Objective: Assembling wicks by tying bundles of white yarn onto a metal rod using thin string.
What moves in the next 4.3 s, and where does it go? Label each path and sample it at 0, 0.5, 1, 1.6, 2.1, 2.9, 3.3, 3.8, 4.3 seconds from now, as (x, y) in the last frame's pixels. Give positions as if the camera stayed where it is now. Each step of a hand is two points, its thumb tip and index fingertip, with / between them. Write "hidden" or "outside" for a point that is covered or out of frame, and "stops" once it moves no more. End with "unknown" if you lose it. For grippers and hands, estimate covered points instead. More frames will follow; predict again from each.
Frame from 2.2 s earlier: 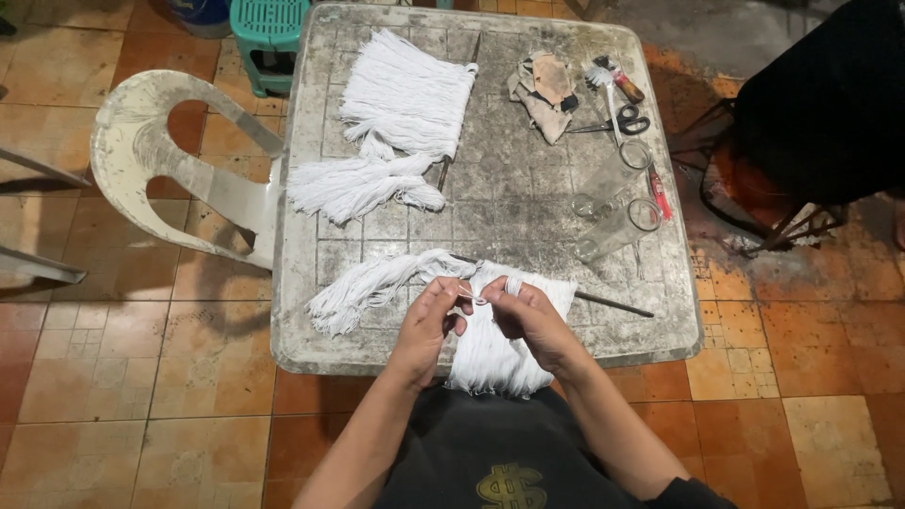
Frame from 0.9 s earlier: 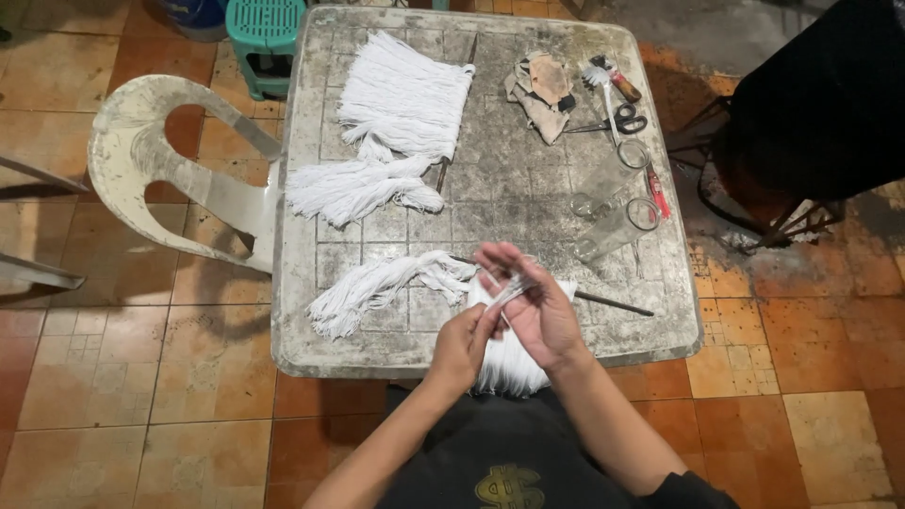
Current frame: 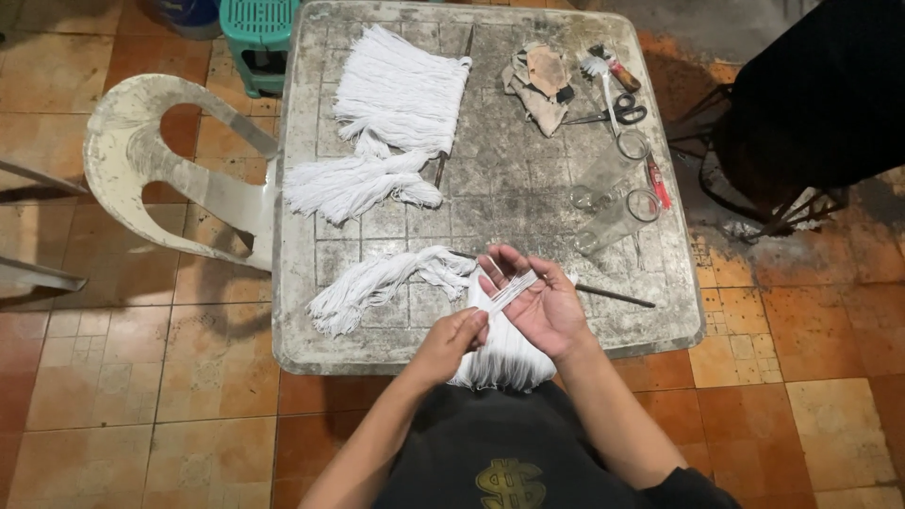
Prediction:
loose hank of white yarn: (376, 280) (376, 280) (376, 280) (388, 274) (359, 272) (348, 264) (347, 263) (352, 268) (358, 278)
small bunch of white yarn strands: (509, 293) (476, 312) (491, 314) (502, 318) (479, 313) (435, 305) (431, 308) (462, 299) (528, 259)
left hand: (485, 312)/(488, 341) (432, 319)/(426, 343) (508, 311)/(508, 300) (458, 294)/(460, 276) (400, 293)/(406, 280) (413, 288)/(413, 286) (409, 285)/(410, 282) (417, 305)/(421, 270) (476, 267)/(493, 233)
right hand: (534, 259)/(505, 246) (534, 287)/(524, 298) (525, 297)/(519, 298) (535, 277)/(532, 280) (539, 272)/(540, 284) (423, 291)/(420, 273) (425, 281)/(426, 279) (465, 273)/(467, 274) (492, 289)/(503, 274)

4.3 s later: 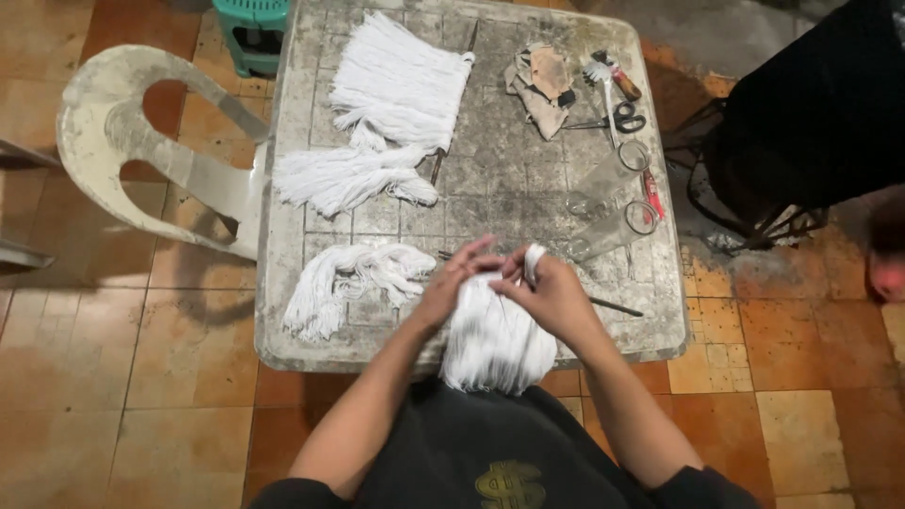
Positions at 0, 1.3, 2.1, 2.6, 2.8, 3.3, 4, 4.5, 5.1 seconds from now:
small bunch of white yarn strands: (532, 266) (524, 304) (508, 299) (519, 299) (506, 305) (513, 310) (517, 319) (631, 295) (554, 316)
left hand: (477, 270)/(494, 236) (387, 321)/(385, 322) (451, 281)/(452, 267) (479, 306)/(475, 298) (486, 312)/(480, 305) (490, 308)/(486, 305) (471, 306)/(482, 291) (377, 299)/(374, 299) (522, 335)/(518, 306)
right hand: (494, 295)/(506, 279) (527, 275)/(524, 282) (480, 308)/(484, 313) (490, 300)/(486, 295) (487, 300)/(481, 298) (477, 319)/(478, 316) (477, 329)/(479, 322) (608, 274)/(617, 284) (508, 332)/(516, 334)

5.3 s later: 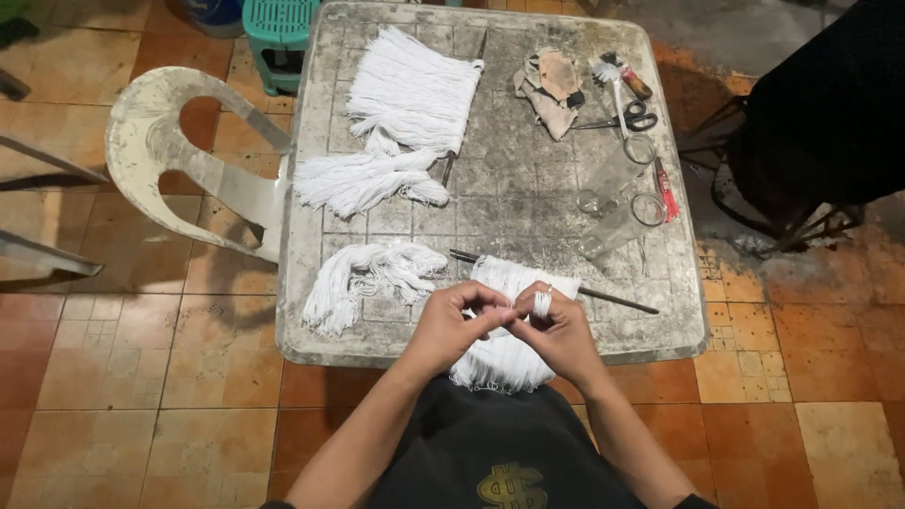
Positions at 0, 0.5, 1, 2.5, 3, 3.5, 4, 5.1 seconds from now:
small bunch of white yarn strands: (542, 304) (537, 306) (581, 300) (522, 279) (527, 267) (521, 273) (518, 282) (488, 287)
left hand: (516, 315)/(509, 301) (505, 298)/(501, 295) (468, 301)/(478, 314) (472, 291)/(471, 284) (489, 293)/(485, 293) (482, 282)/(485, 282) (456, 272)/(461, 282) (461, 272)/(456, 255)
right hand: (500, 322)/(506, 321) (495, 324)/(502, 324) (584, 263)/(589, 267) (472, 300)/(479, 288) (486, 284)/(492, 280) (490, 288)/(491, 288) (491, 292)/(488, 294) (512, 266)/(482, 275)

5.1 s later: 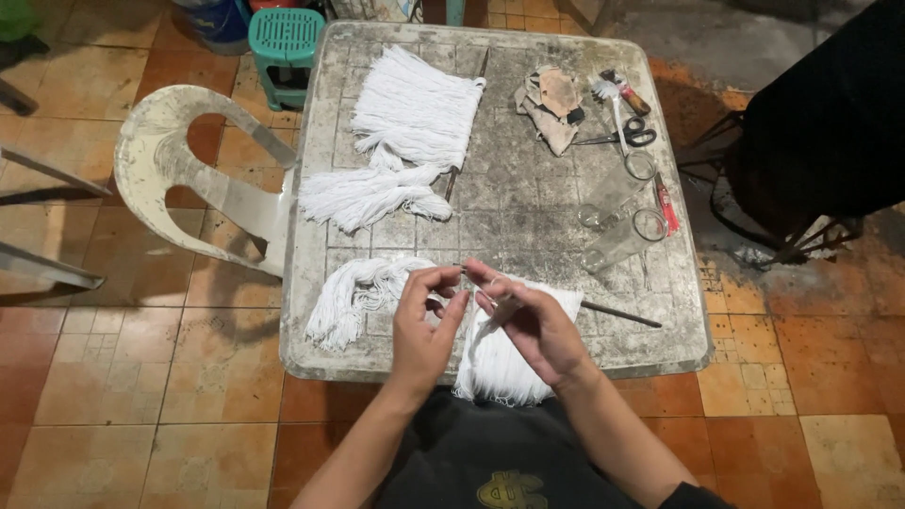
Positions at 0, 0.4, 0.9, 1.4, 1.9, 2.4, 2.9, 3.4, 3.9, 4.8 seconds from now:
metal rod hung with white yarn: (506, 345) (506, 345) (506, 345) (506, 345) (506, 345) (506, 345) (510, 298) (515, 301) (514, 311) (520, 324)
small bunch of white yarn strands: (492, 305) (514, 292) (475, 303) (492, 291) (484, 308) (474, 307) (444, 305) (450, 298) (452, 300) (476, 313)
left hand: (465, 291)/(460, 273) (502, 306)/(492, 302) (437, 304)/(439, 334) (481, 320)/(488, 316) (492, 313)/(483, 300) (474, 314)/(468, 308) (425, 286)/(422, 281) (442, 284)/(437, 274) (442, 283)/(439, 273) (474, 331)/(473, 331)
right hand: (515, 284)/(485, 293) (533, 267)/(499, 253) (516, 292)/(516, 300) (505, 276)/(504, 279) (496, 292)/(492, 297) (489, 296)/(474, 304) (522, 291)/(518, 280) (521, 295)/(514, 284) (522, 296)/(515, 284) (531, 293)/(526, 281)

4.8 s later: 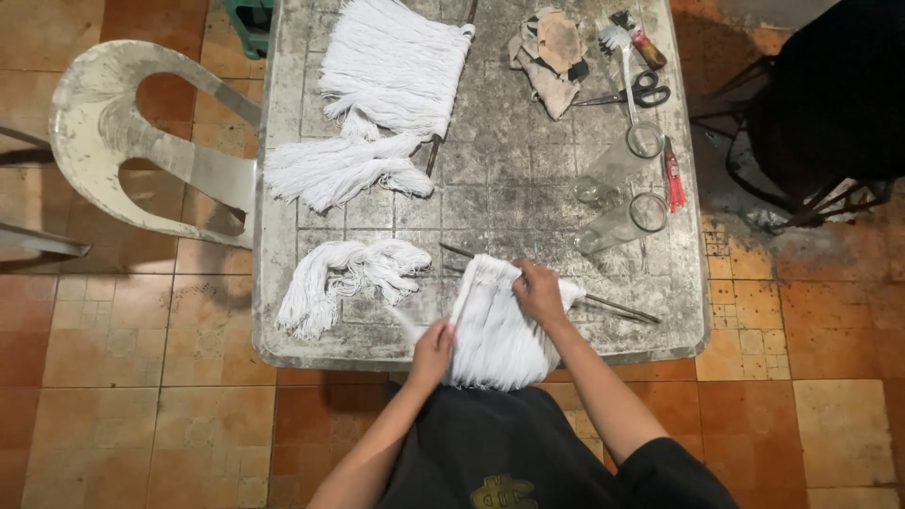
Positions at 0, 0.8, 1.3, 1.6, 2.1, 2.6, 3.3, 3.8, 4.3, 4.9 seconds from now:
thin white string: hidden hidden hidden hidden (425, 268) (445, 286) (473, 311) (433, 325) (459, 315) (470, 318)
left hand: (454, 323)/(455, 321) (410, 320)/(410, 325) (407, 272)/(412, 246) (392, 272)/(404, 251) (392, 286)/(406, 266) (415, 283)/(418, 265) (392, 326)/(410, 319) (424, 313)/(434, 302) (457, 310)/(457, 310) (473, 325)/(463, 306)
right hand: (519, 280)/(513, 267) (494, 287)/(490, 276) (445, 254)/(451, 244) (439, 261)/(446, 252) (435, 272)/(439, 269) (461, 363)/(470, 363) (573, 275)/(573, 274) (442, 328)/(440, 327) (463, 326)/(460, 318) (468, 328)/(469, 320)

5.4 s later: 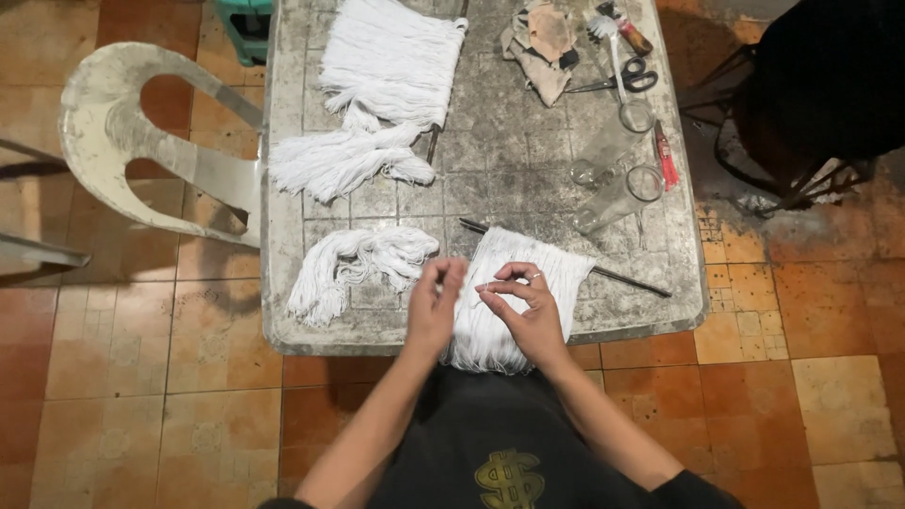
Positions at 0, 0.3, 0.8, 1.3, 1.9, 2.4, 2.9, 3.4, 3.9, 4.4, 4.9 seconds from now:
thin white string: (481, 287) (483, 282) (490, 289) (487, 287) (485, 299) (507, 262) (479, 274) (437, 273) (465, 268) (475, 271) (472, 278)
left hand: (461, 263)/(468, 266) (480, 279)/(476, 283) (490, 302)/(486, 302) (489, 292)/(491, 306) (487, 299)/(487, 317) (401, 276)/(409, 284) (474, 278)/(473, 276) (466, 286)/(458, 288) (456, 266)/(457, 255) (472, 279)/(462, 274) (461, 267)/(469, 264)
right hand: (482, 296)/(481, 287) (488, 293)/(487, 280) (497, 271)/(491, 274) (487, 288)/(483, 285) (485, 286)/(480, 296) (649, 220)/(649, 224) (471, 283)/(469, 273) (431, 275)/(425, 265) (459, 271)/(463, 260) (468, 269)/(472, 260) (472, 268)/(473, 267)

